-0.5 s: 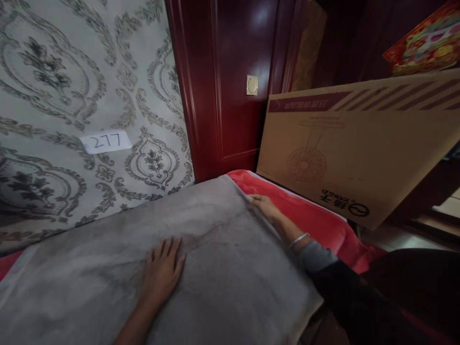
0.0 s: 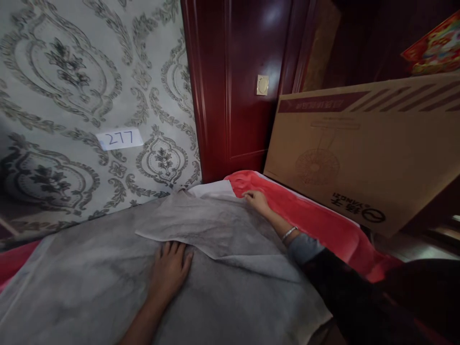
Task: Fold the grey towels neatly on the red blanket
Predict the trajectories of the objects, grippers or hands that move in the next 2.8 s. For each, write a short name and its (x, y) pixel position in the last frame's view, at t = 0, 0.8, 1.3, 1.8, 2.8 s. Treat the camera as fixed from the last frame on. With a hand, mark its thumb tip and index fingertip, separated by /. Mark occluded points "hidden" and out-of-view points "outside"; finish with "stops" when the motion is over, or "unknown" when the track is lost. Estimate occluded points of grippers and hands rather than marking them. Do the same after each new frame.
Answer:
grey towel: (176, 264) (163, 269) (177, 265) (177, 259) (169, 269)
left hand: (189, 253)/(188, 242) (190, 260)/(190, 245) (190, 254)/(188, 245) (191, 250)/(187, 242) (166, 249)/(169, 245)
right hand: (243, 197)/(238, 198) (229, 186)/(228, 186) (253, 207)/(250, 202) (311, 246)/(311, 247) (222, 182)/(222, 184)

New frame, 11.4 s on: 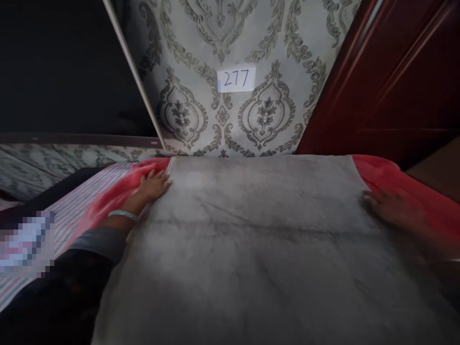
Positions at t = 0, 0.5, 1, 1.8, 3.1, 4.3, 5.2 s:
grey towel: (262, 230) (265, 235) (271, 254) (249, 232) (259, 231) (253, 234) (259, 235)

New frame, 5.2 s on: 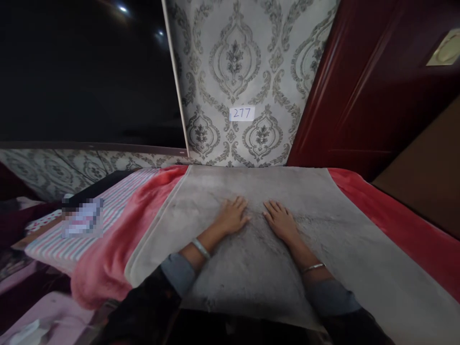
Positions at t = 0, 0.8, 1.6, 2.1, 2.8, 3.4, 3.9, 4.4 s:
grey towel: (257, 218) (253, 216) (250, 215) (242, 214) (247, 204) (257, 216) stops
left hand: (248, 217)/(245, 202) (192, 204)/(185, 197) (191, 202)/(186, 196) (193, 199)/(187, 194) (192, 197)/(188, 192) (222, 210)/(221, 202) (254, 254)/(252, 231) (171, 232)/(164, 219)
right hand: (264, 212)/(263, 203) (264, 212)/(263, 204) (256, 204)/(257, 196) (310, 213)/(312, 204) (300, 240)/(299, 224) (353, 249)/(356, 238) stops

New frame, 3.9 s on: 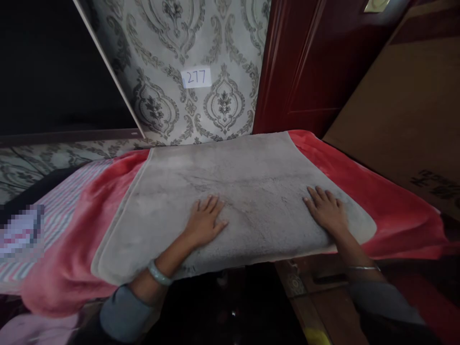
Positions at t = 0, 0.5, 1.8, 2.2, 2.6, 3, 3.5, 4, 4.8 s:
left hand: (226, 222)/(223, 203) (138, 224)/(128, 213) (137, 212)/(132, 202) (121, 240)/(118, 227) (152, 241)/(147, 224) (131, 248)/(121, 235) (195, 246)/(192, 223) (201, 254)/(191, 225) (197, 256)/(197, 225)

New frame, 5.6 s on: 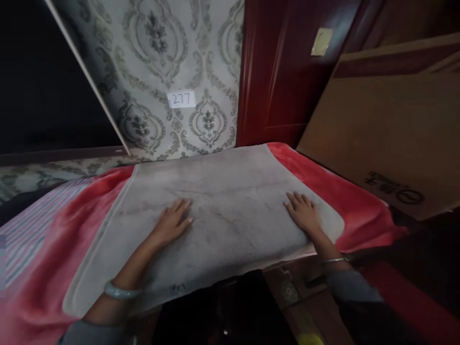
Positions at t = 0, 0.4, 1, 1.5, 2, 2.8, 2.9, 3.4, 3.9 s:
grey towel: (208, 201) (206, 195) (203, 193) (205, 190) (207, 190) (205, 191) (206, 194) (210, 199) (215, 198)
left hand: (189, 219)/(189, 204) (193, 212)/(191, 200) (191, 211)/(188, 199) (193, 210)/(189, 198) (194, 210)/(190, 197) (193, 211)/(191, 199) (194, 212)/(192, 199) (247, 233)/(244, 214) (135, 235)/(129, 222)
right hand: (286, 203)/(287, 195) (271, 196)/(271, 187) (294, 187)/(295, 180) (289, 212)/(286, 201) (307, 218)/(302, 205) (283, 198)/(283, 188) (283, 199)/(283, 190) (284, 201)/(283, 192) (284, 203)/(284, 194)

